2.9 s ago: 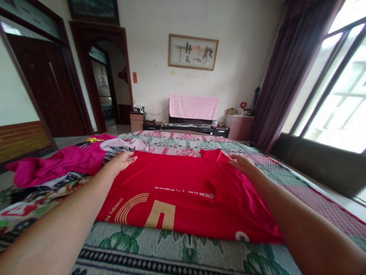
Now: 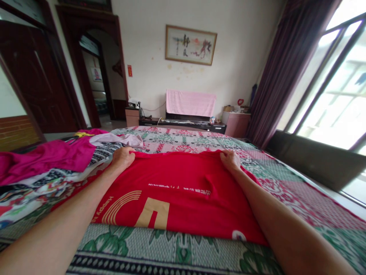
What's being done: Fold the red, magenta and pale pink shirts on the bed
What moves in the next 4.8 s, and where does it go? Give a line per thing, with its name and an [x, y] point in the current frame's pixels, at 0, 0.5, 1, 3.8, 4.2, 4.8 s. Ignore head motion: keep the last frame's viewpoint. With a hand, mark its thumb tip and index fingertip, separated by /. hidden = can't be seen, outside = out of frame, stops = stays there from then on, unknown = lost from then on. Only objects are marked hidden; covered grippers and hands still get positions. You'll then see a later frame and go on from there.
red printed T-shirt: [174, 188] [176, 191] [175, 192] [170, 194] [171, 193] [169, 191]
left hand: [133, 156]/[135, 153] [127, 156]/[128, 150] [127, 158]/[127, 158] [148, 159]/[145, 153] [155, 170]/[147, 158] [163, 172]/[163, 163]
right hand: [221, 156]/[219, 155] [232, 151]/[228, 149] [233, 169]/[239, 174] [212, 168]/[206, 169] [224, 172]/[216, 169] [238, 186]/[230, 184]

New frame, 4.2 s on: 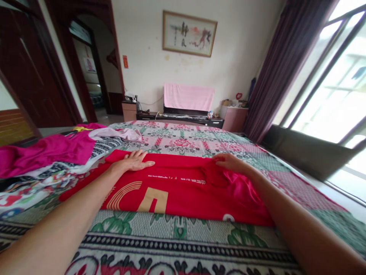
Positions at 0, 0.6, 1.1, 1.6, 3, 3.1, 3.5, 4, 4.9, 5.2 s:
left hand: [154, 162]/[146, 152] [162, 164]/[161, 156] [162, 169]/[163, 163] [163, 169]/[163, 163] [163, 170]/[163, 163] [164, 169]/[164, 161] [204, 190]/[205, 181] [201, 187]/[201, 178] [158, 162]/[156, 158] [109, 160]/[102, 164]
right hand: [218, 163]/[211, 161] [231, 176]/[223, 174] [240, 173]/[239, 177] [240, 161]/[239, 159] [250, 176]/[248, 179] [254, 184]/[254, 187] [271, 209]/[263, 202] [259, 183]/[253, 181] [203, 172]/[199, 170] [203, 171]/[200, 169]

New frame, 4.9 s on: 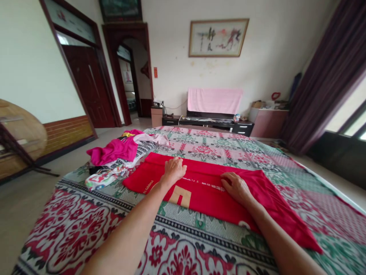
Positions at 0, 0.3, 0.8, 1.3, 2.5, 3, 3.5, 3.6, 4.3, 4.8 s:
red printed T-shirt: [196, 186] [196, 185] [195, 183] [195, 183] [190, 175] [192, 181] [214, 188] [215, 187] [219, 189] [220, 189]
left hand: [184, 166]/[182, 162] [147, 160]/[142, 163] [146, 163]/[140, 168] [143, 167]/[140, 170] [146, 171]/[149, 168] [150, 169]/[153, 169] [173, 185]/[172, 185] [173, 185]/[172, 186] [181, 184]/[181, 184] [185, 186]/[187, 187]
right hand: [223, 180]/[220, 177] [224, 179]/[220, 177] [224, 179]/[220, 177] [223, 178]/[219, 175] [147, 157]/[150, 161] [157, 153]/[156, 152] [183, 165]/[183, 161] [184, 166]/[184, 161] [189, 165]/[185, 160] [193, 165]/[190, 160]

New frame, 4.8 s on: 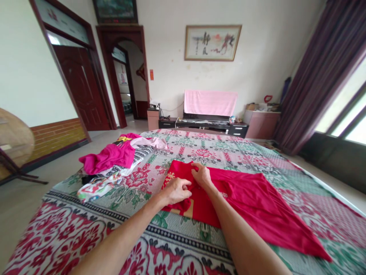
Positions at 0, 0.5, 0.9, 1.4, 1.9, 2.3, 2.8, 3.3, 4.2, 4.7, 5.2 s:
left hand: [187, 193]/[188, 194] [182, 181]/[181, 171] [182, 191]/[178, 176] [183, 192]/[178, 176] [183, 194]/[177, 175] [183, 194]/[177, 175] [181, 194]/[177, 174] [166, 193]/[164, 191] [159, 204]/[160, 200] [155, 203]/[161, 204] [156, 204]/[158, 206]
right hand: [194, 170]/[190, 165] [194, 171]/[191, 166] [195, 173]/[192, 167] [185, 173]/[182, 167] [182, 176]/[184, 167] [188, 188]/[187, 173] [192, 200]/[188, 197] [191, 213]/[188, 211] [191, 212]/[188, 211] [189, 211]/[188, 212] [189, 213]/[188, 214]

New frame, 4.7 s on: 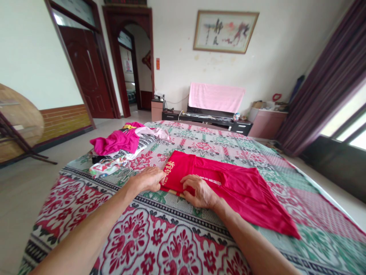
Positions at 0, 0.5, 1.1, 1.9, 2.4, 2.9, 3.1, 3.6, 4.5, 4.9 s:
left hand: [156, 184]/[161, 186] [157, 185]/[159, 187] [179, 171]/[177, 163] [180, 174]/[177, 165] [188, 168]/[187, 165] [189, 168]/[188, 168] [189, 166]/[189, 167] [187, 164]/[188, 161] [188, 170]/[187, 162] [189, 169]/[188, 163]
right hand: [186, 192]/[184, 192] [185, 194]/[184, 194] [184, 191]/[185, 194] [198, 165]/[196, 166] [197, 165]/[196, 167] [197, 167]/[195, 167] [197, 166]/[195, 167] [199, 165]/[195, 162] [193, 168]/[190, 162] [225, 170]/[222, 169]

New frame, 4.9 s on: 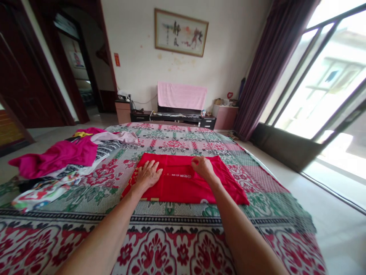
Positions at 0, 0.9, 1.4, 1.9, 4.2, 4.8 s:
left hand: [160, 169]/[159, 163] [160, 169]/[158, 163] [160, 169]/[158, 162] [160, 169]/[162, 168] [122, 176]/[121, 175] [169, 182]/[171, 181]
right hand: [193, 163]/[191, 162] [195, 166]/[192, 167] [194, 164]/[190, 163] [193, 166]/[189, 166] [135, 148]/[138, 154] [171, 152]/[173, 157]

